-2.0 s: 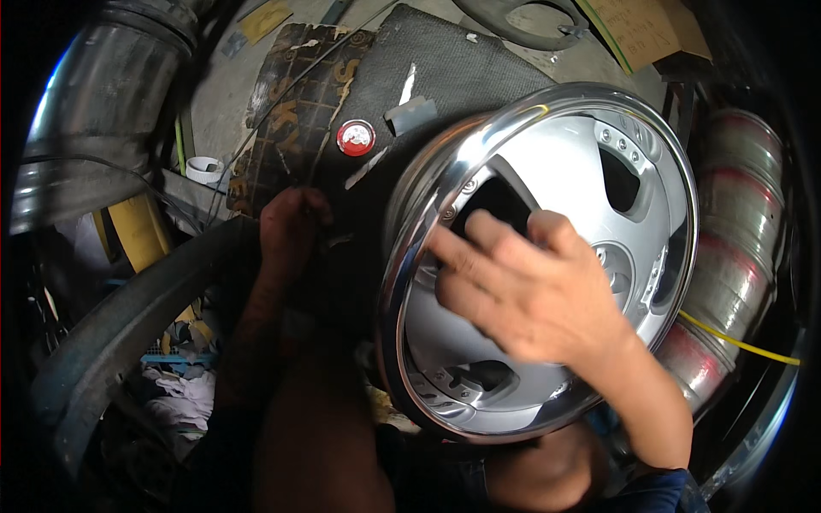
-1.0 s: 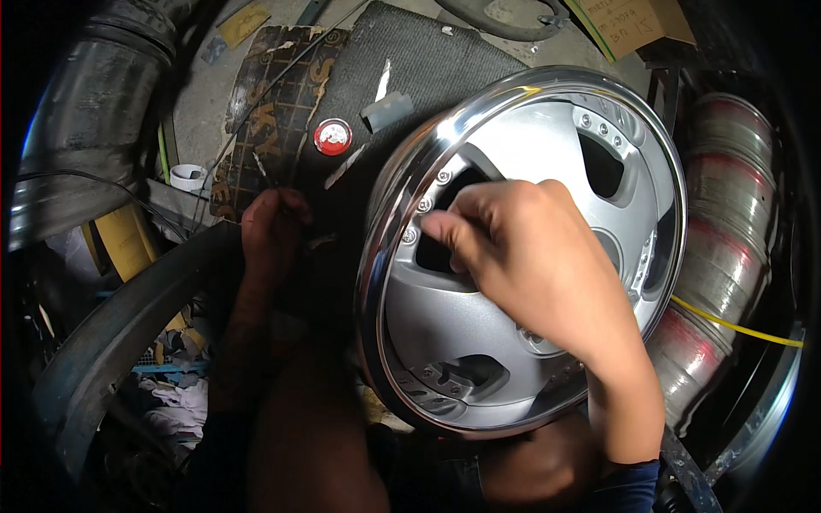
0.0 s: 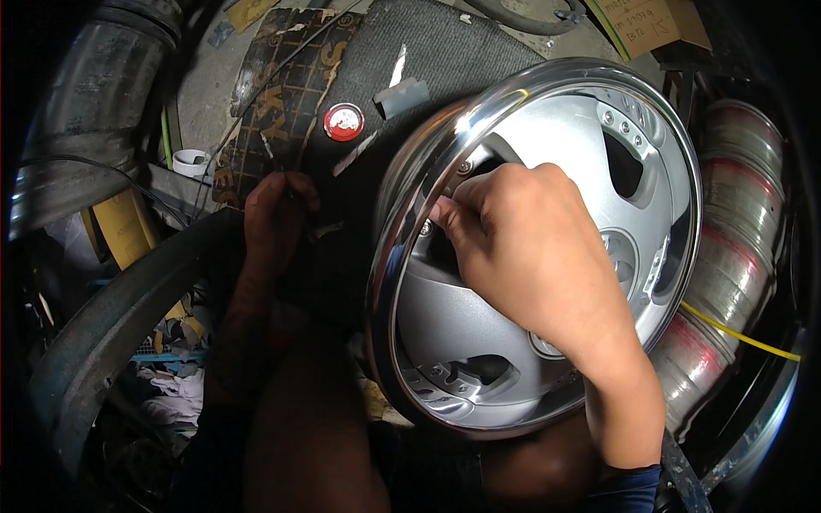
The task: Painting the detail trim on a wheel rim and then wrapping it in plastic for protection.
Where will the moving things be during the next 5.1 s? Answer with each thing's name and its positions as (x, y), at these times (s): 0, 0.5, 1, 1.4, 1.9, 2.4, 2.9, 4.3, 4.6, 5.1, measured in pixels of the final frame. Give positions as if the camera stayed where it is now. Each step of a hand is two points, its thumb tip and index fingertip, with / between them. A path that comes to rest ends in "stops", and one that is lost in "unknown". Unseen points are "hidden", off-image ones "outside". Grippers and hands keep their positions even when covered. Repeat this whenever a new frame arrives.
right hand: (456, 213)/(483, 230) (453, 216)/(479, 231) (456, 223)/(466, 228) (458, 228)/(466, 230) stops

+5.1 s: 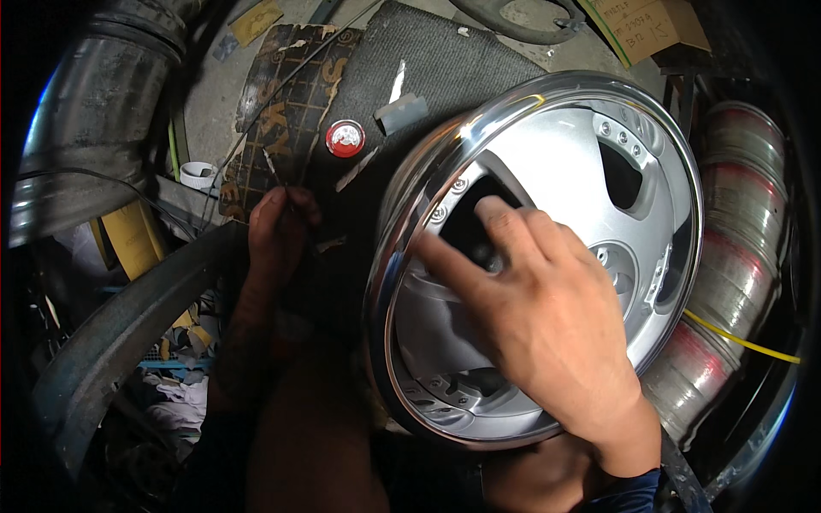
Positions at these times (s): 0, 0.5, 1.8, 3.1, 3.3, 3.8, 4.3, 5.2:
thin black paintbrush: (288, 196) (289, 195) (288, 192) (273, 193) (299, 195) (337, 181) (352, 190) (360, 189)
right hand: (488, 297)/(437, 242) (475, 276)/(450, 225) (469, 272)/(442, 230) (511, 237)/(519, 233) (513, 241)/(502, 226) (479, 231)/(439, 212) (468, 247)/(426, 222) (477, 265)/(432, 238)

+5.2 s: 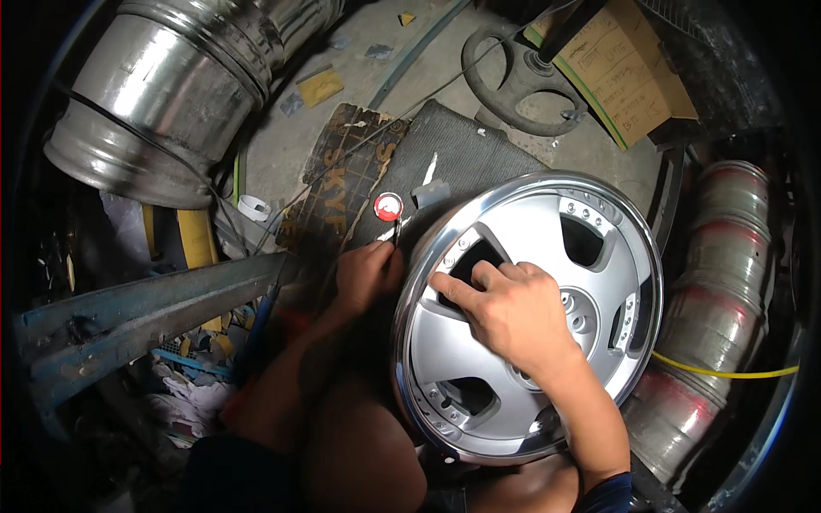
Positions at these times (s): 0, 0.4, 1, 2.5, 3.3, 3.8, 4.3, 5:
thin black paintbrush: (394, 248) (396, 248) (392, 248) (395, 249) (391, 249) (389, 246) (382, 251) (377, 253)
left hand: (400, 253)/(390, 261) (399, 254)/(389, 262) (396, 258)/(388, 263) (398, 256)/(388, 264) (398, 257)/(387, 265) (397, 255)/(386, 264) (388, 256)/(378, 262) (382, 260)/(376, 268)
right hand: (475, 304)/(445, 281) (450, 314)/(446, 281) (450, 312)/(443, 282) (456, 323)/(455, 311) (455, 326)/(452, 303) (451, 330)/(450, 312) (470, 336)/(468, 321) (462, 317)/(438, 289)

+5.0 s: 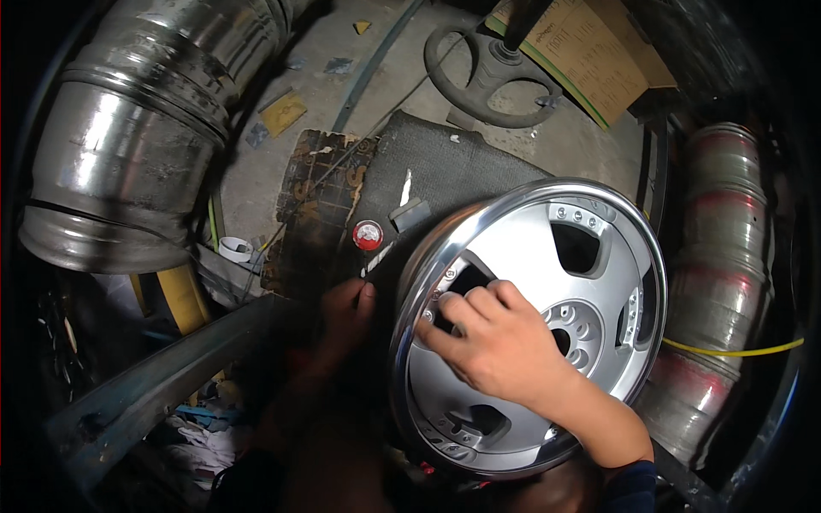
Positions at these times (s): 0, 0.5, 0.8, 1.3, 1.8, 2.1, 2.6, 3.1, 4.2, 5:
thin black paintbrush: (363, 282) (367, 285) (363, 287) (384, 309) (432, 357) (401, 340) (547, 258) (580, 213) (569, 282) (570, 274)
red cap with silver paint: (367, 235) (367, 235) (367, 235) (367, 235) (367, 235) (367, 235) (367, 235) (367, 235) (362, 252) (351, 288)
left hand: (370, 289)/(365, 298) (370, 294)/(364, 302) (369, 297)/(363, 305) (327, 293)/(343, 304) (381, 390)/(430, 360) (340, 343)/(409, 307) (350, 378)/(364, 357) (330, 305)/(337, 281) (373, 275)/(350, 230) (379, 310)/(332, 257)
right hand: (458, 346)/(428, 324) (468, 332)/(436, 309) (465, 330)/(438, 301) (516, 350)/(497, 321) (439, 391)/(408, 389) (425, 381)/(396, 369) (587, 356)/(546, 325) (634, 262)/(610, 248) (613, 260)/(572, 270) (600, 252)/(573, 262)

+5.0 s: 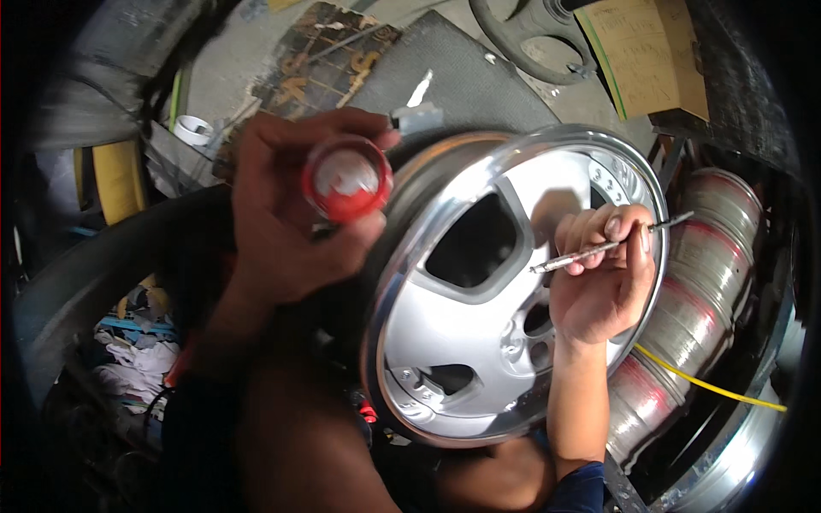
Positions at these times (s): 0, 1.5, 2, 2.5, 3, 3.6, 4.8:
thin black paintbrush: (611, 244) (510, 332) (507, 340) (514, 345) (491, 343) (538, 310) (591, 274)
red cap with silver paint: (346, 180) (382, 236) (381, 247) (387, 249) (392, 250) (393, 254) (346, 216)
left hand: (375, 219)/(330, 130) (395, 284)/(377, 194) (393, 304)/(371, 196) (407, 294)/(386, 200) (393, 285)/(384, 206) (402, 301)/(398, 208) (378, 283)/(330, 159)
right hand: (648, 233)/(618, 232) (478, 326)/(479, 306) (470, 332)/(469, 307) (487, 335)/(480, 313) (462, 345)/(464, 324) (512, 322)/(510, 298) (636, 270)/(597, 260)

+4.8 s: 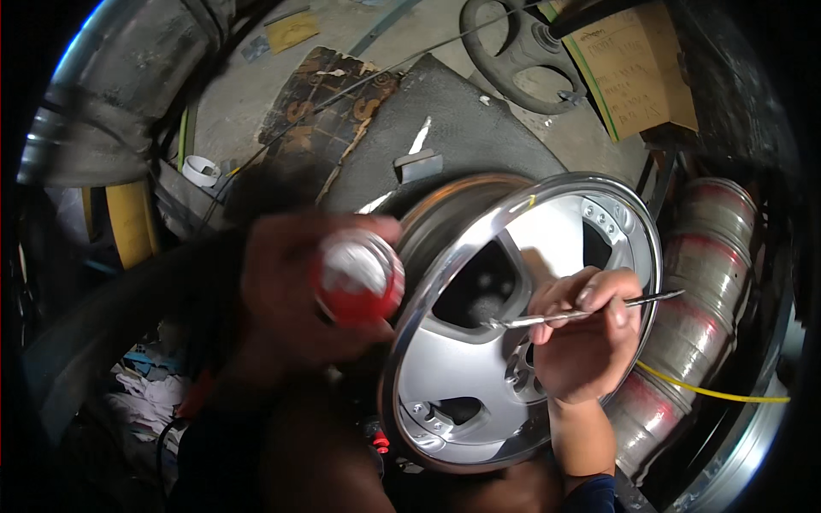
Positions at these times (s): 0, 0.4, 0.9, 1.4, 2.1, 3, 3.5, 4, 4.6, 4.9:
thin black paintbrush: (584, 312) (545, 317) (538, 293) stops
red cap with silver paint: (357, 276) (331, 183) (338, 180) (339, 179) (347, 184) stops
left hand: (388, 333)/(339, 222) (349, 202)/(319, 165) (354, 198)/(327, 160) (354, 198)/(329, 159) (358, 203)/(340, 162) stops
right hand: (625, 305)/(589, 298) (514, 306)/(519, 301) (508, 285)/(509, 284) (509, 284)/(508, 283) (504, 285)/(502, 285) stops

